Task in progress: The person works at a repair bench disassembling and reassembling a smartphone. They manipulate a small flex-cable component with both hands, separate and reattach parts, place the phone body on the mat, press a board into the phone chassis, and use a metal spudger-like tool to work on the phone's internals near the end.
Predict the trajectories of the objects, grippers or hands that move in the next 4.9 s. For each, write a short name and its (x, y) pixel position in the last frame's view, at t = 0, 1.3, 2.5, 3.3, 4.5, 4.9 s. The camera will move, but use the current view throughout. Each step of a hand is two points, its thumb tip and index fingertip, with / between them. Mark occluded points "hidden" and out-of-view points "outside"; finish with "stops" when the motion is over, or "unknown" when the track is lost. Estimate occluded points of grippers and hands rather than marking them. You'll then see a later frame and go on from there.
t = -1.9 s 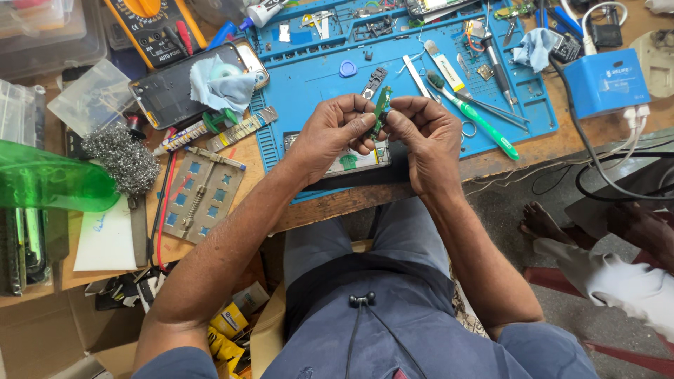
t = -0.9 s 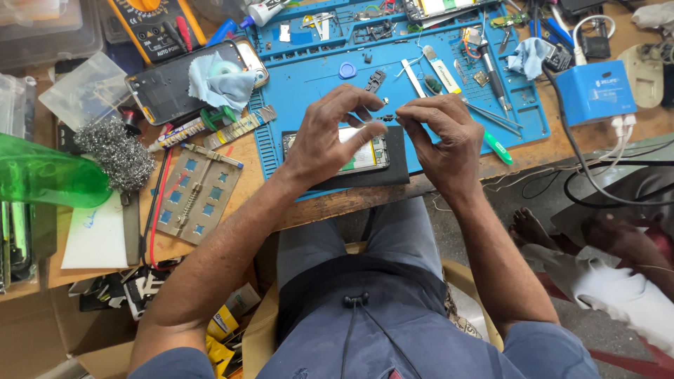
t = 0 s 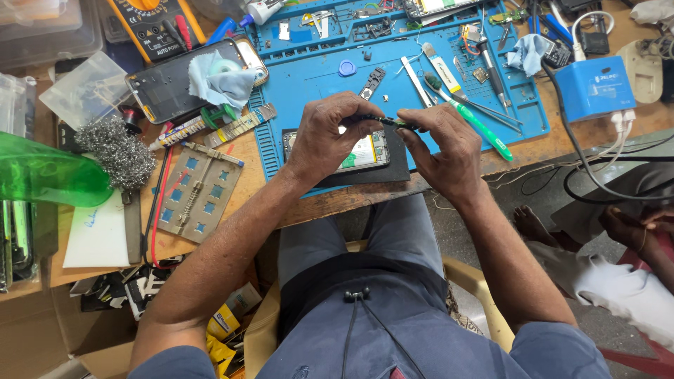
small green circuit board: (391, 122) (388, 126) (384, 121) (367, 99) stops
left hand: (381, 129)/(381, 115) (386, 139)/(386, 121) (378, 127)/(378, 118) (363, 109)/(357, 109) stops
right hand: (400, 132)/(402, 113) (397, 132)/(400, 123) (393, 133)/(397, 108) (375, 112)/(388, 86) (384, 120)/(380, 100) (383, 124)/(379, 94)

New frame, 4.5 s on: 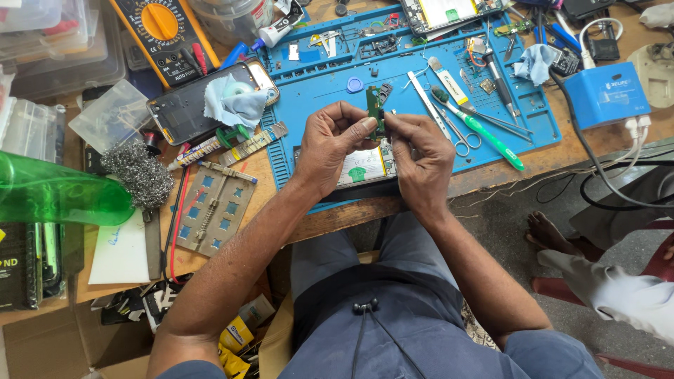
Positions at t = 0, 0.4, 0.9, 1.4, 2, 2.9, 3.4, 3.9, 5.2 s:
small green circuit board: (376, 111) (375, 110) (375, 107) (379, 112) (376, 135) (381, 131) (387, 132) (393, 136) (436, 81)
open smartphone body with green-stickered battery: (351, 166) (351, 166) (351, 166) (351, 166) (351, 166) (351, 166) (351, 166) (351, 166) (386, 122)
left hand: (370, 122)/(369, 122) (370, 121)/(368, 121) (366, 120)/(370, 118) (369, 124)/(373, 123) (370, 122)/(384, 128) (382, 137)/(378, 127) (382, 136)/(379, 126) (383, 139)/(380, 129) (374, 103)/(373, 57)
right hand: (393, 134)/(388, 115) (391, 138)/(387, 109) (398, 119)/(390, 109) (388, 118)/(385, 122) (396, 124)/(392, 107) (399, 138)/(393, 127) (400, 137)/(396, 122) (400, 144)/(404, 117) (455, 99)/(463, 81)

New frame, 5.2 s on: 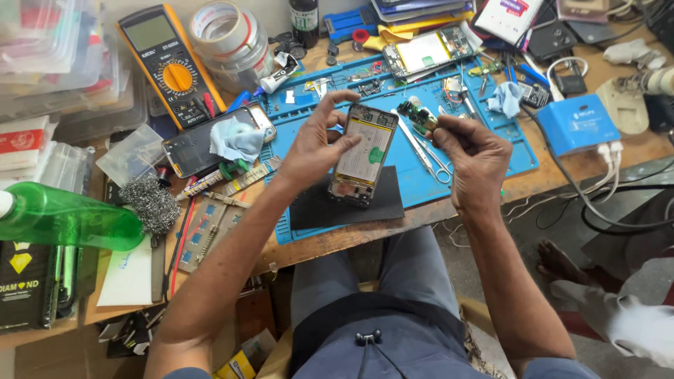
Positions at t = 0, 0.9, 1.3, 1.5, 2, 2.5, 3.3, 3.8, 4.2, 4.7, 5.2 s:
small green circuit board: (417, 118) (374, 118) (373, 119) (373, 120) (372, 120) stops
left hand: (362, 139)/(358, 100) (364, 140)/(344, 123) (365, 140)/(346, 123) (365, 141)/(346, 124) (360, 135)/(346, 125) (344, 123)/(340, 125) (349, 123)/(337, 125) (354, 126)/(340, 124) stops
right hand: (435, 133)/(441, 118) (397, 128)/(398, 109) (396, 129)/(397, 112) (396, 129)/(396, 113) (393, 133)/(393, 112) (390, 129)/(388, 112) (392, 126)/(390, 113) (389, 126)/(389, 114) (388, 127)/(387, 115) (392, 133)/(384, 119) (383, 135)/(383, 115)

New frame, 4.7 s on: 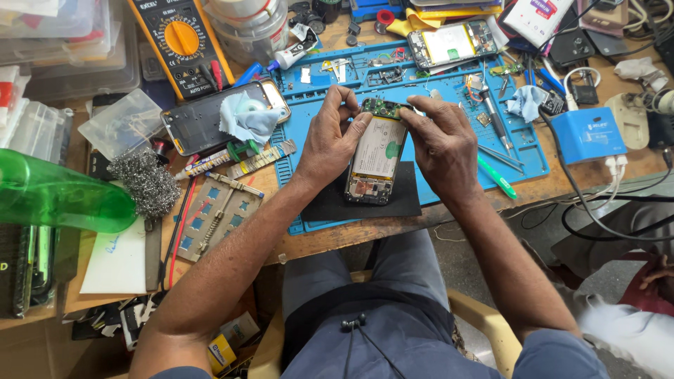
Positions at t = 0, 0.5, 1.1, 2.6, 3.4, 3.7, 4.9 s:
small green circuit board: (383, 108) (385, 109) (386, 108) (391, 143) (403, 137) (402, 121) (405, 129)
open smartphone body with green-stickered battery: (376, 153) (375, 152) (376, 153) (388, 159) (392, 157) (387, 149) (380, 175)
left hand: (370, 113)/(354, 108) (370, 113)/(355, 108) (372, 116)/(355, 108) (382, 145)/(383, 132) (384, 137)/(382, 127) (374, 118)/(372, 112) (387, 141)/(388, 138)
right hand: (409, 125)/(404, 110) (401, 126)/(405, 105) (392, 118)/(394, 101) (405, 146)/(408, 134) (406, 141)/(408, 129) (399, 134)/(403, 103) (391, 132)/(394, 121)

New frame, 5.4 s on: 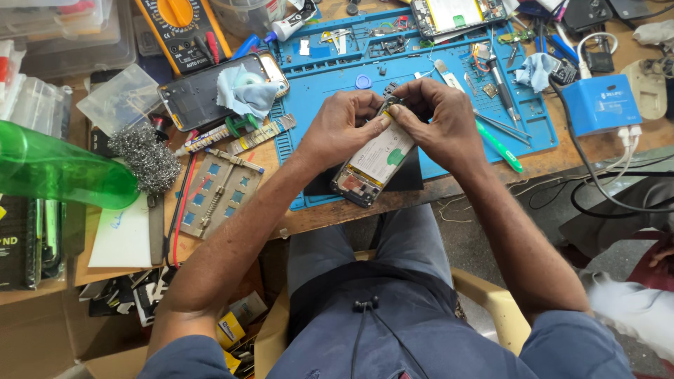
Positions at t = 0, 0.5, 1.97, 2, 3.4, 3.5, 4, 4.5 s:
small green circuit board: (402, 103) (395, 154) (397, 162) stops
open smartphone body with green-stickered battery: (378, 154) (353, 163) (357, 172) stops
long flat metal tool: (420, 78) (420, 78) (469, 118) (468, 118) (463, 120) stops
left hand: (391, 121)/(394, 113) (375, 139)/(372, 128) (379, 164)/(381, 143) (379, 166)/(381, 144) (379, 170)/(387, 148) (378, 169)/(386, 148) (378, 167)/(387, 150) (378, 170)/(389, 154)
right hand: (392, 108)/(395, 95) (496, 110)/(500, 94) (433, 132)/(442, 113) (431, 132)/(440, 113) (422, 135)/(435, 121) (421, 135)/(434, 121) (427, 137)/(443, 122) (425, 138)/(439, 124)

